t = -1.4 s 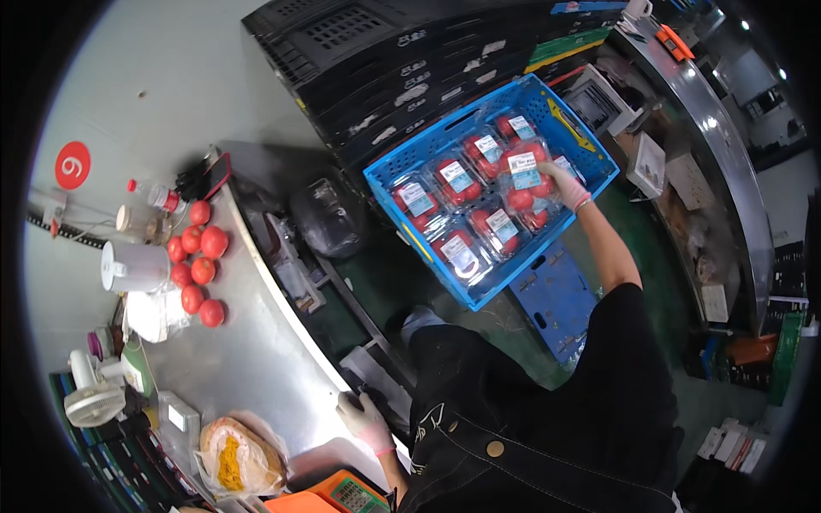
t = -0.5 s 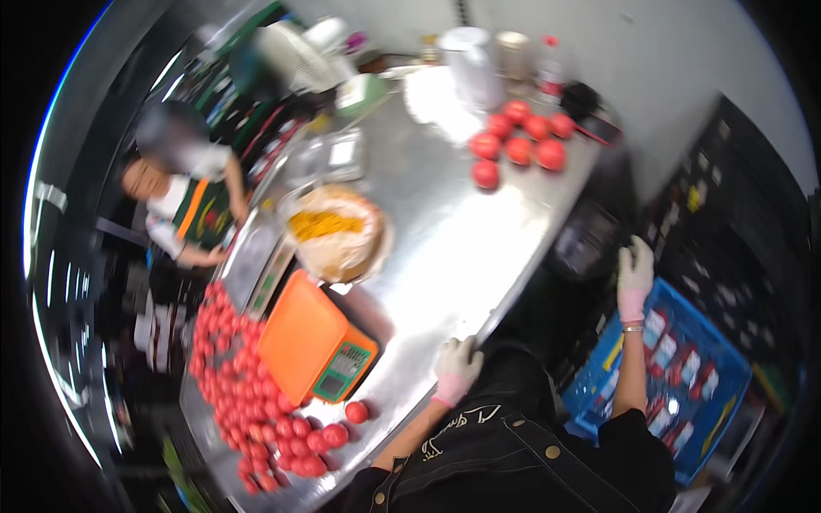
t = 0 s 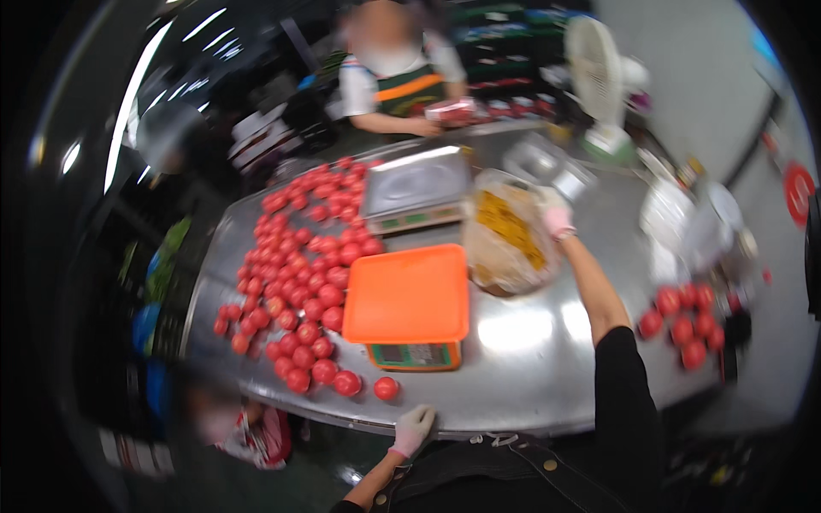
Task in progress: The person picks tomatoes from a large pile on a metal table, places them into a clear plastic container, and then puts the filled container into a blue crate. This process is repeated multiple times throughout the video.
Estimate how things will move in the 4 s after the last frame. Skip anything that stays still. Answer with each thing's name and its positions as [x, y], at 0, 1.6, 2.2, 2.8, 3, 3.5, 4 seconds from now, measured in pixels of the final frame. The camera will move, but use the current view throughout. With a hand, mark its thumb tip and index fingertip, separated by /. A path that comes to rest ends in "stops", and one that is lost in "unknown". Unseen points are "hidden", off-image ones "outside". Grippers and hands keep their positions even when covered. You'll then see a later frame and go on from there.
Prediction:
clear plastic clamshell container: hidden [551, 175] [588, 167] [568, 307] stops
red tomato: hidden [236, 346] [236, 346] [236, 346] [241, 342] [259, 344] [260, 334]
left hand: [433, 412]/[433, 410] [437, 417]/[434, 420] [439, 410]/[436, 414] [262, 352]/[246, 343] [257, 344]/[244, 334] [255, 338]/[266, 341] [247, 312]/[233, 306]
right hand: [533, 197]/[536, 192] [536, 179]/[540, 178] [592, 216]/[590, 207] [575, 330]/[573, 313] [497, 346]/[493, 333] [350, 350]/[344, 346] [354, 361]/[347, 358]

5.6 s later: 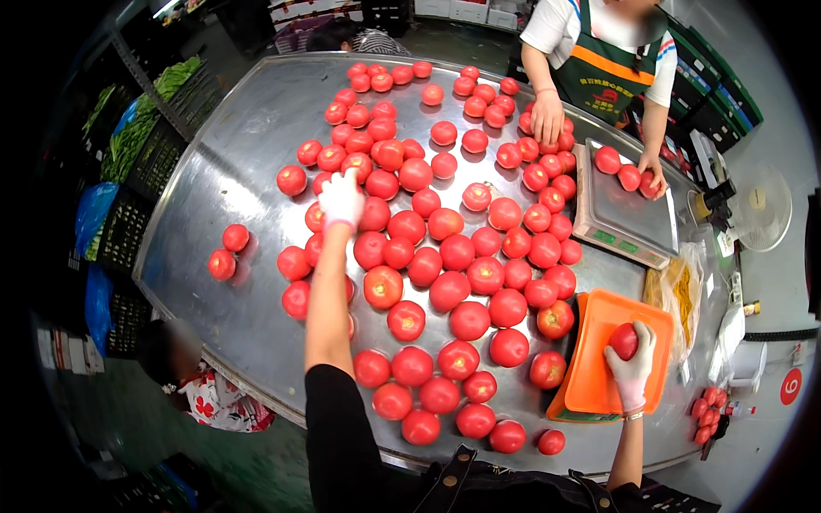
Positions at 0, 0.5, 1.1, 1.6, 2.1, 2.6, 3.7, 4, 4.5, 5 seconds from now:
red tomato: [625, 340] [641, 332] stops
red tomato: hidden hidden [322, 180] [601, 346] [627, 380] stops
red tomato: hidden hidden hidden [595, 311] [618, 338] [618, 338] [600, 325] [505, 400] stops
red tomato: hidden hidden hidden hidden hidden [427, 380] [436, 383] [435, 380] [534, 350] [536, 322]
left hand: [355, 192]/[352, 174] [354, 219]/[345, 181] [332, 196]/[320, 176] [582, 364]/[603, 321] [531, 341]/[519, 296] [391, 401]/[364, 383] [439, 397]/[423, 374] [447, 391]/[436, 359] [510, 346]/[498, 318] [535, 327]/[531, 296]
right hand: [614, 349]/[638, 323] [632, 337]/[655, 315] [626, 340]/[653, 314] [636, 349]/[665, 329] [660, 425]/[675, 414] [663, 403]/[674, 389] [590, 336]/[600, 307] [495, 412]/[496, 384] [541, 438]/[547, 419] [585, 445]/[586, 436]

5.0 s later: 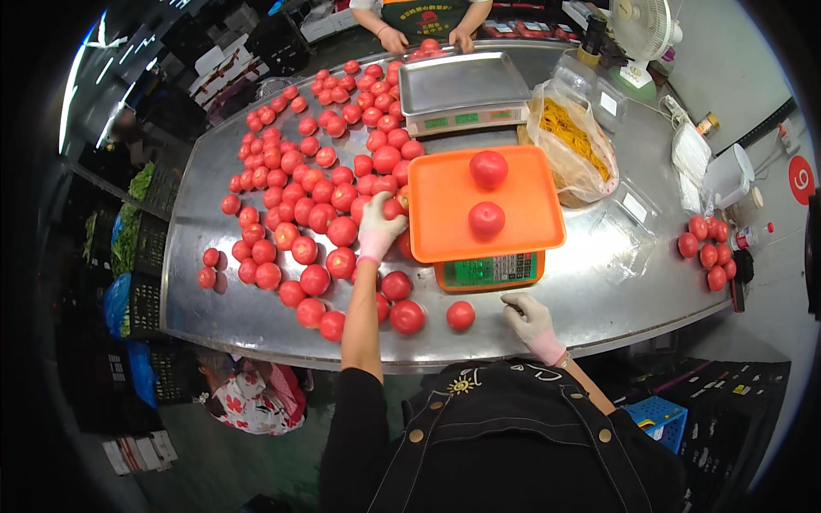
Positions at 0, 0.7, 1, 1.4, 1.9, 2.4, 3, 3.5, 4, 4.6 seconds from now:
red tomato: [391, 209] [451, 202] [451, 202] [451, 202] [452, 200] [378, 253] [363, 279] [398, 202] [448, 194] [448, 194]
small red tomato: [460, 315] [460, 315] [460, 315] [462, 314] [455, 314] [447, 315] stops
left hand: [400, 216]/[386, 194] [393, 200]/[391, 194] [382, 273]/[379, 266] [471, 322]/[465, 297] [461, 319]/[455, 297] [365, 278]/[357, 269] [322, 244]/[302, 233] [337, 238]/[346, 225] [323, 289]/[319, 280] [452, 316]/[428, 303]
right hand: [510, 312]/[507, 301] [595, 274]/[606, 260] [605, 266]/[613, 252] [607, 269]/[607, 258] [461, 216]/[450, 181] [383, 271]/[367, 240] [362, 300]/[354, 271] [395, 220]/[390, 183] [607, 168]/[615, 151] [509, 168]/[507, 136]

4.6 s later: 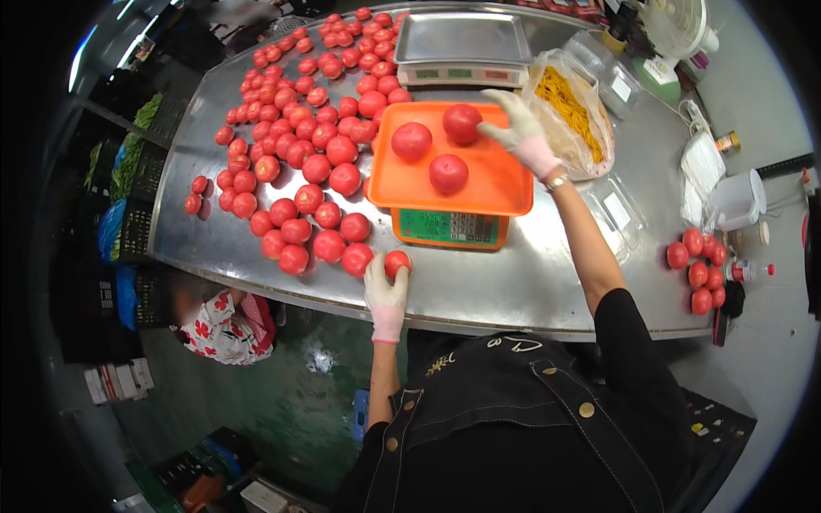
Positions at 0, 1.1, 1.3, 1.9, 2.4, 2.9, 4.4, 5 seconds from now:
clear plastic clamshell container: [607, 221] [607, 221] [607, 221] [603, 230] [602, 226] [609, 233] [594, 268] [592, 263]
red tomato: [462, 123] [593, 260] [597, 264] [597, 267] hidden hidden hidden hidden
red tomato: [448, 173] [448, 173] [448, 173] [448, 173] [448, 173] [591, 199] hidden hidden
red tomato: [412, 141] [595, 239] [584, 255] hidden hidden hidden hidden hidden
left hand: [403, 269]/[382, 251] [584, 253]/[595, 226] [573, 265]/[591, 243] [583, 272]/[593, 254] [591, 264]/[595, 250] [591, 278]/[602, 266] [550, 261]/[551, 254] [539, 250]/[526, 236]
right hand: [484, 125]/[486, 93] [589, 279]/[592, 253] [600, 277]/[596, 245] [586, 285]/[607, 236] [475, 190]/[473, 149] [582, 201]/[591, 180] [600, 314]/[597, 308] [574, 118]/[577, 121]

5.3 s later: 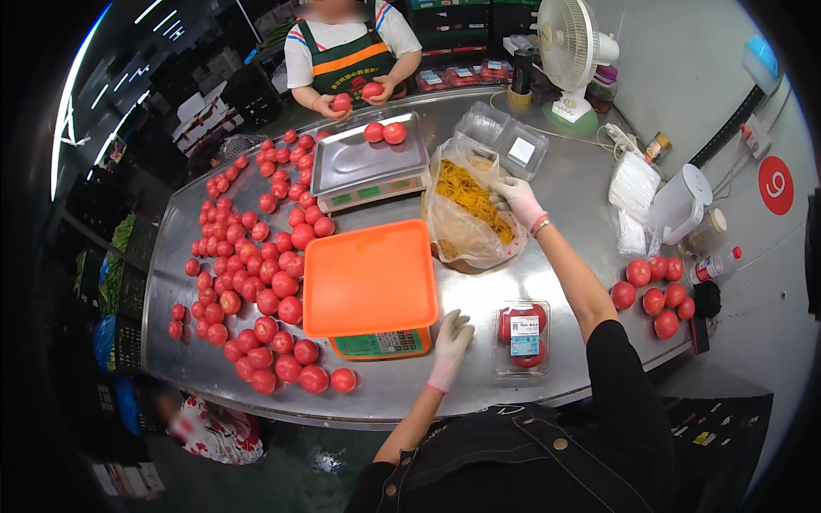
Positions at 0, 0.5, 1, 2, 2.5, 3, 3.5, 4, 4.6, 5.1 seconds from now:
clear plastic clamshell container: [523, 339] [526, 340] [499, 332] outside hidden hidden hidden hidden hidden hidden
clear plastic clamshell container: hidden hidden hidden hidden hidden [511, 137] [502, 137] [502, 135] [542, 137] [544, 283]
yellow rubber band: [495, 196] [525, 332] hidden hidden hidden hidden hidden hidden hidden hidden
left hand: [470, 327]/[457, 311] [499, 332]/[501, 343] [487, 315]/[488, 311] [482, 384]/[486, 375] [435, 383]/[439, 380] [418, 395]/[416, 395] [424, 397]/[422, 400] [423, 398]/[422, 400] [419, 395]/[417, 397] [332, 395]/[324, 389]
right hand: [491, 185]/[490, 191] [547, 317]/[550, 320] [530, 326]/[528, 322] outside [593, 318]/[595, 312] [488, 140]/[490, 137] [493, 145]/[496, 147] [496, 144]/[499, 142] [560, 182]/[559, 178] [508, 317]/[501, 302]

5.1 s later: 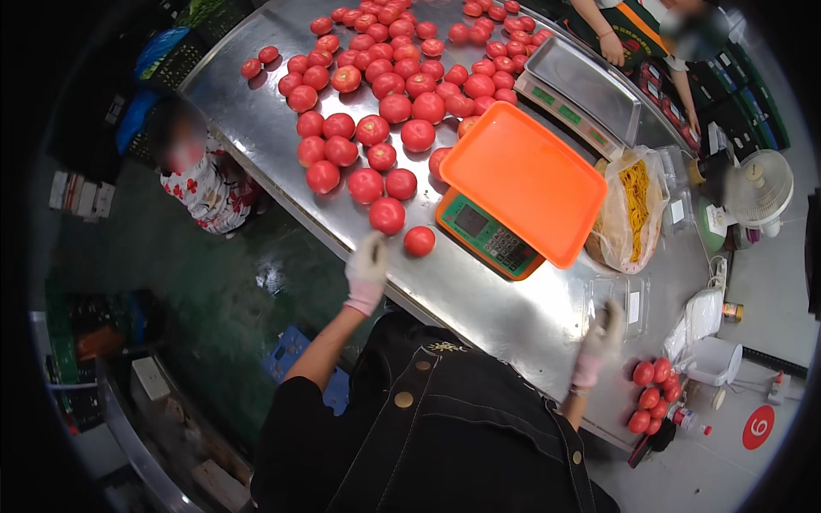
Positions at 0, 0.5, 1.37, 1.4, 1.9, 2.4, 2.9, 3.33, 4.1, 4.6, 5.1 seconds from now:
red tomato: [400, 183] [400, 183] [399, 180] [398, 180] [385, 175] [506, 139] [549, 175] stops
small red tomato: [419, 241] [419, 241] [419, 241] [419, 241] [419, 241] [419, 241] [419, 241] [418, 238] [380, 199] [373, 201] [373, 201]
large red tomato: [386, 215] [386, 218] [390, 220] [390, 220] [376, 210] [471, 172] [522, 196] [522, 196] [522, 196] [518, 194] [619, 321]
large red tomato: [366, 185] [368, 188] [363, 200] [362, 201] [352, 190] [461, 132] [498, 155] [498, 155] [498, 155] [498, 155] [601, 250]
left hand: [384, 246]/[380, 234] [376, 207]/[371, 168] [379, 232]/[360, 187] [381, 236]/[360, 188] [391, 233]/[356, 183] [482, 200]/[471, 130] [485, 203]/[491, 146] [424, 249]/[419, 210] [390, 210]/[384, 179] [460, 180]/[466, 141] [588, 269]/[616, 237]
right hand: [599, 313]/[607, 299] [393, 248]/[404, 203] [384, 194]/[414, 170] [384, 192]/[413, 169] [372, 181]/[396, 168] [489, 137]/[522, 133] [588, 225]/[599, 217] [593, 332]/[601, 327] [521, 221]/[555, 197] [497, 209]/[526, 176] [603, 320]/[625, 313]

